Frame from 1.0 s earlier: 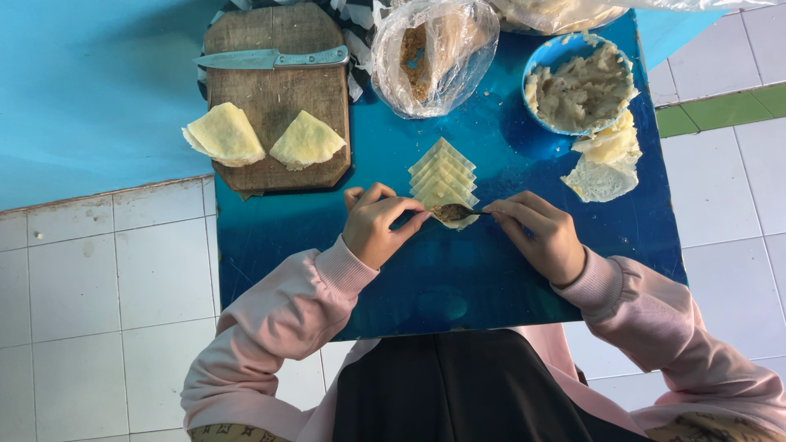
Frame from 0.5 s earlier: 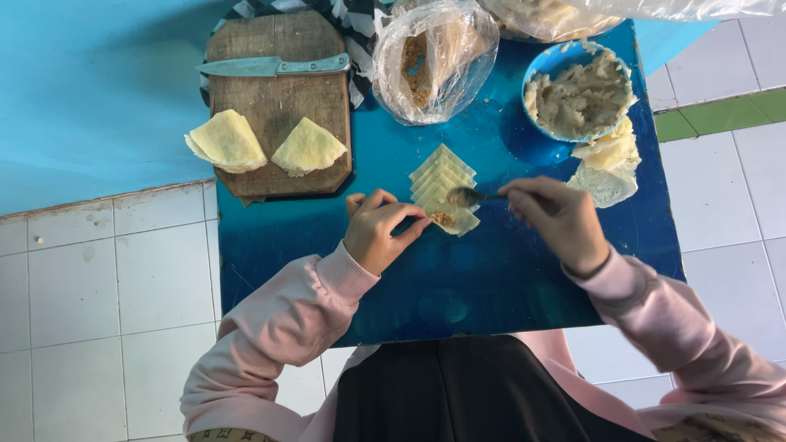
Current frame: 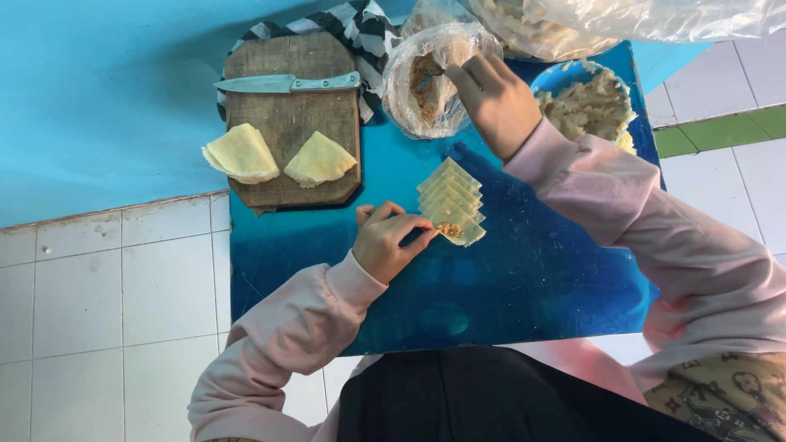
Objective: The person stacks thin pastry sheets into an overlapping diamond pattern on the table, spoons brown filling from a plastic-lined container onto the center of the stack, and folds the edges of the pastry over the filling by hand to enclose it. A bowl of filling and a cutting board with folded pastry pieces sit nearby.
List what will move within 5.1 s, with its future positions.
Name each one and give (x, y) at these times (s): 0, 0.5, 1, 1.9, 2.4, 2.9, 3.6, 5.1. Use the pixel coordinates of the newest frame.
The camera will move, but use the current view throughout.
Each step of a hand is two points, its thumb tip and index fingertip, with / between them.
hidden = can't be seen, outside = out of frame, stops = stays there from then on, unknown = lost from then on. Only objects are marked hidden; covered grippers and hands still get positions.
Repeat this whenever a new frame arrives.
small metal spoon with dark handle: (436, 71) (431, 107) stops
left hand: (435, 234)/(425, 230) (433, 238)/(424, 231) (440, 241)/(440, 219) (443, 251)/(443, 237) (443, 255)/(445, 235) (442, 249)/(449, 231) (424, 256)/(441, 242) (437, 246)/(434, 234)
right hand: (467, 89)/(454, 70) (471, 185)/(466, 158) (486, 243)/(477, 232) (469, 246)/(454, 228) (475, 249)/(460, 234) (482, 252)/(458, 230) (481, 259)/(458, 246) (463, 250)/(457, 233)

